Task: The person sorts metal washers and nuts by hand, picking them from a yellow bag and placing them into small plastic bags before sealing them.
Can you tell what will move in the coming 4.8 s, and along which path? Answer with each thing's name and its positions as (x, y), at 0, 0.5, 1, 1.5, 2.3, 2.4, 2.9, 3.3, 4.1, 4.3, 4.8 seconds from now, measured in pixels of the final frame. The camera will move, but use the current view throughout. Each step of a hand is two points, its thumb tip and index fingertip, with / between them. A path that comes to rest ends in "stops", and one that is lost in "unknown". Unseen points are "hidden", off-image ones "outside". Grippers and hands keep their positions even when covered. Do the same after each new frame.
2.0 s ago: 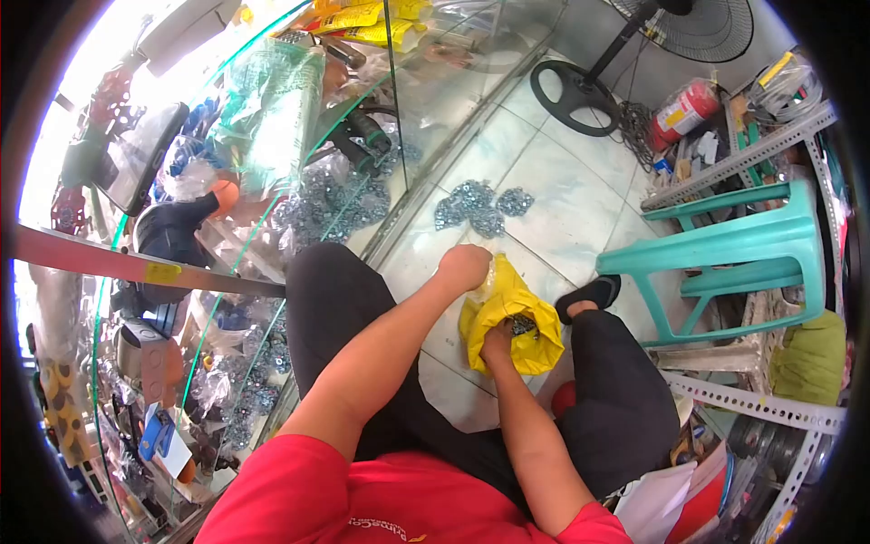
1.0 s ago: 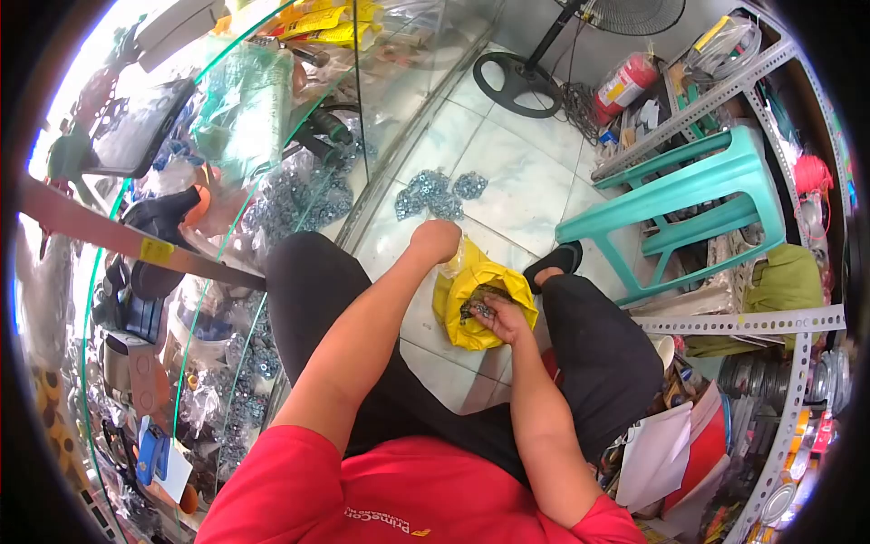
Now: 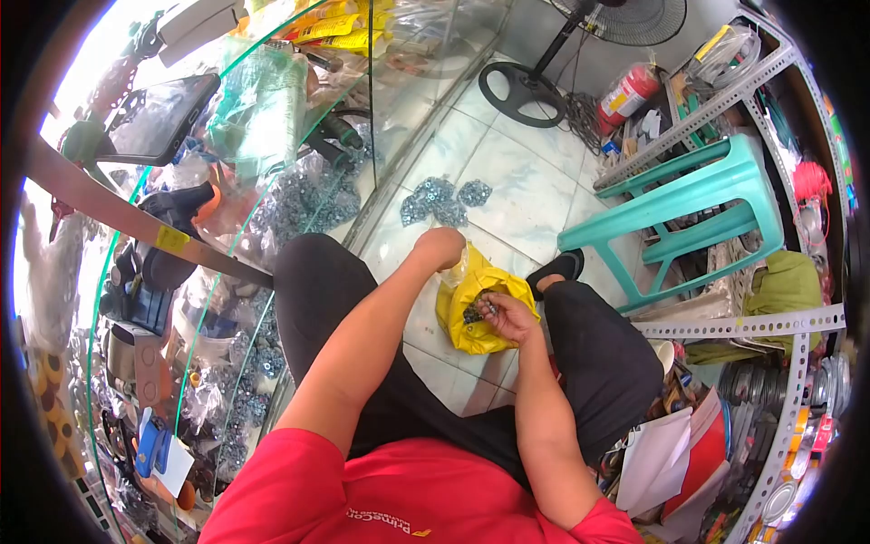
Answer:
small clear plastic bag: (453, 271) (457, 274) (434, 280) (429, 273) stops
handful of metal nuts: (489, 310) (480, 286) hidden hidden (494, 318) (494, 312) (507, 301) (499, 300) (538, 276) (535, 276) (519, 281)
left hand: (440, 257)/(457, 248) (443, 265)/(464, 250) (429, 265)/(441, 257) (431, 262)/(440, 254) (482, 292)/(489, 305) (484, 288)/(493, 300) (498, 284)/(505, 294) (499, 284)/(505, 292) (431, 255)/(428, 257) (427, 266)/(424, 268) (505, 254)/(516, 266)
right hand: (494, 296)/(485, 296) (477, 281)/(474, 280) (457, 317)/(465, 302) (461, 308)/(465, 302) (485, 300)/(479, 304) (488, 303)/(482, 302) (512, 288)/(505, 293) (506, 285)/(500, 286) (540, 253)/(531, 249) (537, 252)/(528, 248) (520, 261)/(512, 254)

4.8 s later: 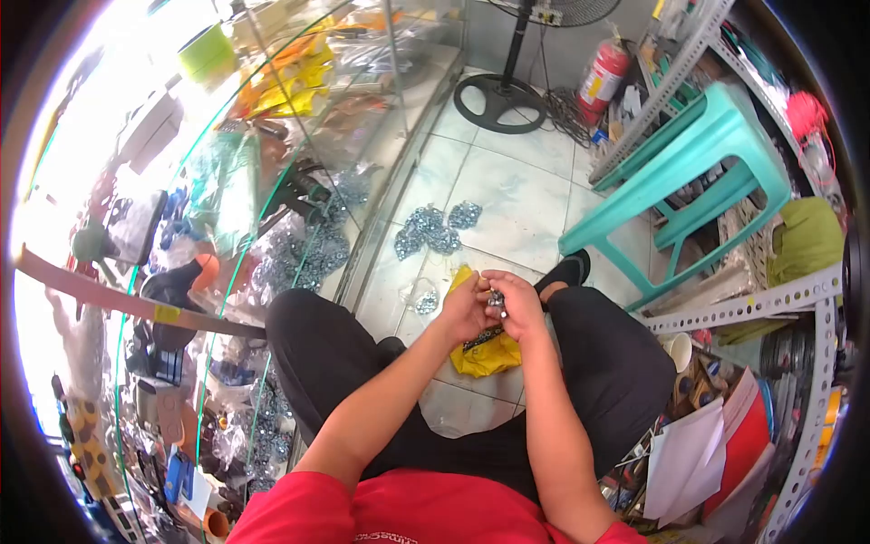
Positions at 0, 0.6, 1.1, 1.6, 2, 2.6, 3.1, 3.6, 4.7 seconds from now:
handful of metal nuts: (496, 301) (492, 297) (491, 295) hidden hidden hidden hidden (484, 334) (487, 322)
left hand: (480, 275)/(492, 286) (484, 281)/(493, 279) (486, 278)/(506, 273) (416, 255)/(419, 252) (423, 279)/(424, 280) (423, 295)/(422, 290) (458, 294)/(447, 295) (474, 333)/(471, 330) (475, 304)/(484, 307)
right hand: (493, 281)/(485, 275) (503, 282)/(498, 270) (533, 268)/(527, 257) (497, 296)/(492, 299) (479, 327)/(478, 326) (466, 339)/(471, 322) (460, 332)/(463, 321) (487, 316)/(481, 322) (486, 305)/(478, 308)

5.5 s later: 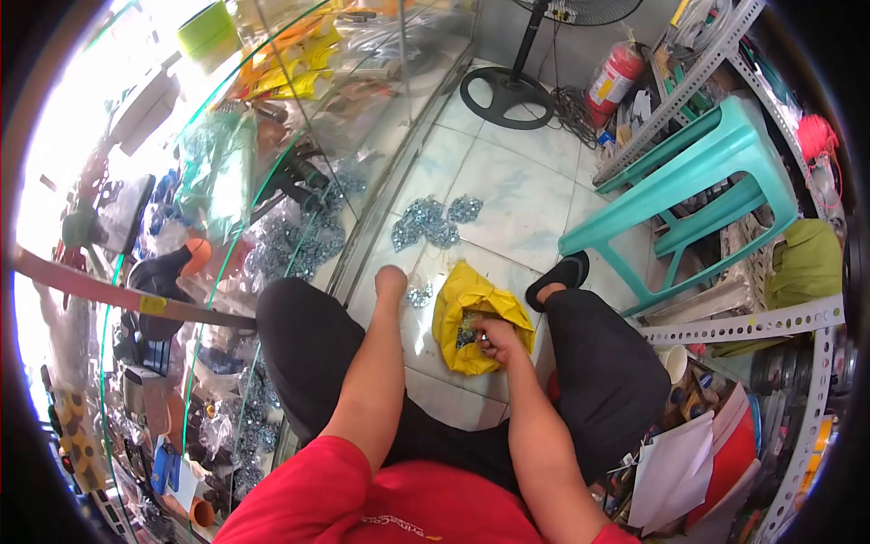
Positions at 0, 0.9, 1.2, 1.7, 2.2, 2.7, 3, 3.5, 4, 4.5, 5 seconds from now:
handful of metal nuts: (483, 339) (484, 295) (488, 299) (486, 298) (484, 296) (486, 322) (481, 318) (484, 294) (485, 296) (472, 288) hidden
left hand: (398, 280)/(397, 280) (481, 273)/(495, 275) (483, 274)/(494, 280) (482, 275)/(491, 281) (483, 276)/(493, 279) (405, 253)/(408, 255) (405, 280)/(406, 284) (473, 265)/(491, 270) (485, 279)/(499, 282) (475, 273)/(487, 276) (407, 276)/(405, 281)
right hand: (474, 325)/(477, 331) (487, 282)/(477, 278) (494, 278)/(484, 273) (495, 282)/(486, 274) (495, 278)/(487, 270) (484, 310)/(477, 310) (482, 303)/(476, 306) (484, 286)/(475, 281) (501, 284)/(495, 276) (515, 285)/(505, 285) (483, 323)/(486, 319)

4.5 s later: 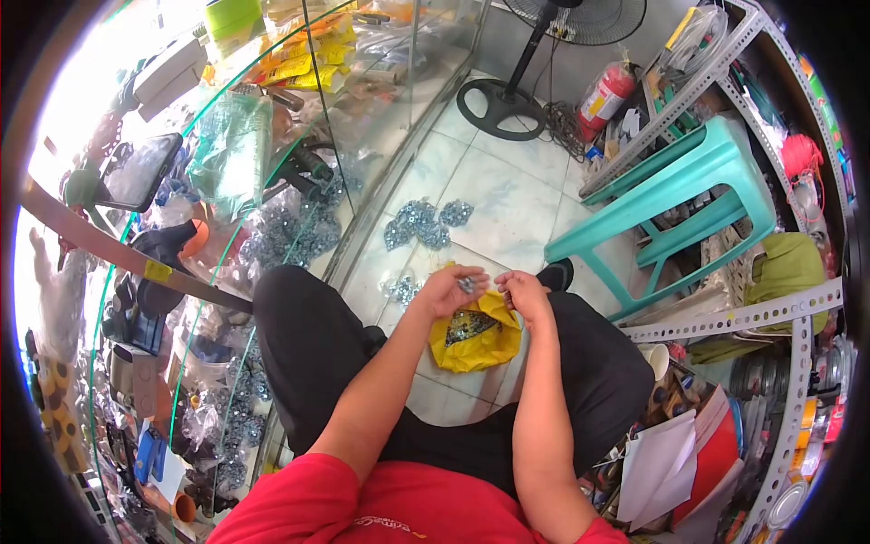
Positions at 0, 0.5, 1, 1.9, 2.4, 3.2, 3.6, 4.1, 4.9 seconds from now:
yellow bag: (474, 324) (474, 324) (474, 324) (489, 303) (479, 308) (478, 316) stops
handful of metal nuts: (466, 284) hidden hidden hidden (474, 322) (479, 318) (467, 312) (462, 305) (499, 298)
left hand: (469, 270)/(481, 273) (398, 274)/(396, 279) (461, 280)/(454, 275) (487, 288)/(484, 264) (467, 292)/(467, 300) (472, 300)/(484, 304) (470, 297)/(485, 297) (458, 289)/(475, 290) (423, 266)/(424, 270)
right hand: (507, 283)/(497, 282) (471, 322)/(474, 319) (450, 309)/(462, 298) (463, 304)/(471, 291) (481, 307)/(475, 309) (483, 297)/(476, 303) (477, 309)/(482, 311) (473, 308)/(474, 302) (501, 285)/(494, 287)

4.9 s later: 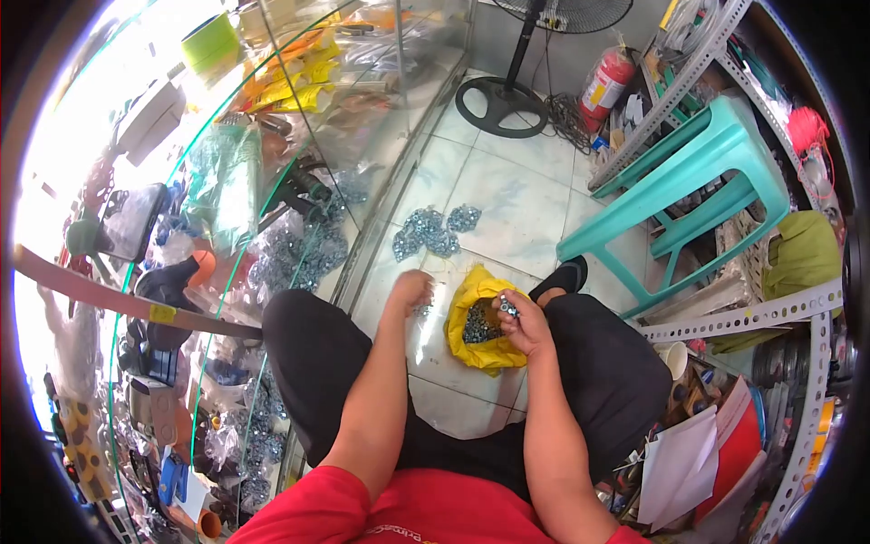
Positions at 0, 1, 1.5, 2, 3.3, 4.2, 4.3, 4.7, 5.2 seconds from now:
handful of metal nuts: (508, 307) (499, 299) (500, 302) (488, 297) (492, 298) (489, 299) (483, 304) (471, 291) hidden
left hand: (431, 277)/(433, 282) (485, 280)/(501, 284) (487, 285)/(500, 284) (484, 285)/(498, 283) (435, 259)/(439, 264) (475, 280)/(491, 281) (484, 284)/(499, 285) (477, 283)/(486, 280) (417, 284)/(416, 287)
right hand: (510, 293)/(503, 296) (498, 292)/(494, 286) (518, 286)/(510, 288) (505, 288)/(499, 291) (495, 294)/(485, 290) (516, 292)/(503, 286) (513, 292)/(506, 295) (505, 278)/(504, 283) (514, 294)/(516, 296)

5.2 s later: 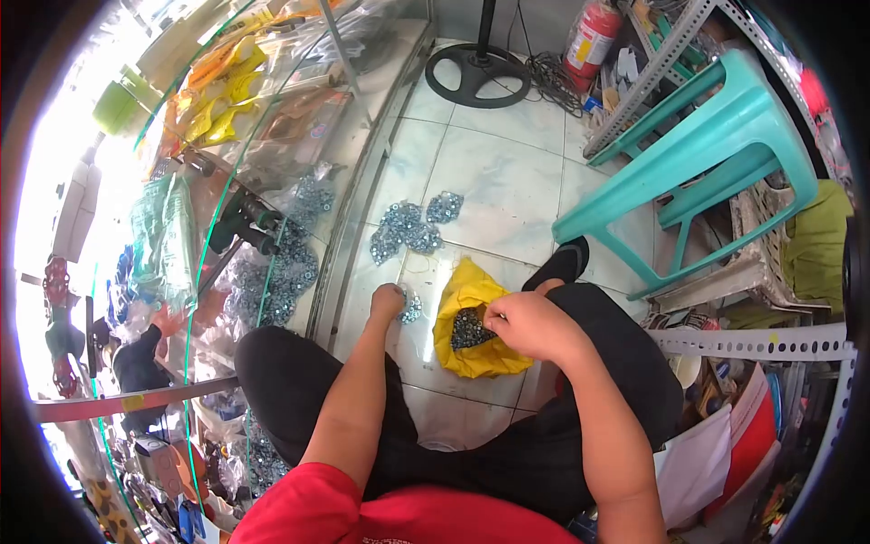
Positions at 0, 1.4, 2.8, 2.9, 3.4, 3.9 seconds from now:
handful of metal nuts: hidden (429, 287) (440, 312) (419, 291) hidden hidden
left hand: (398, 291)/(398, 293) (421, 266)/(443, 265) (445, 295)/(454, 296) (424, 276)/(431, 272) (403, 297)/(402, 298) (426, 274)/(425, 271)
right hand: (489, 321)/(493, 320) (456, 336)/(460, 329) (475, 305)/(468, 302) (468, 321)/(460, 319) (465, 327)/(464, 321) (459, 329)/(465, 316)

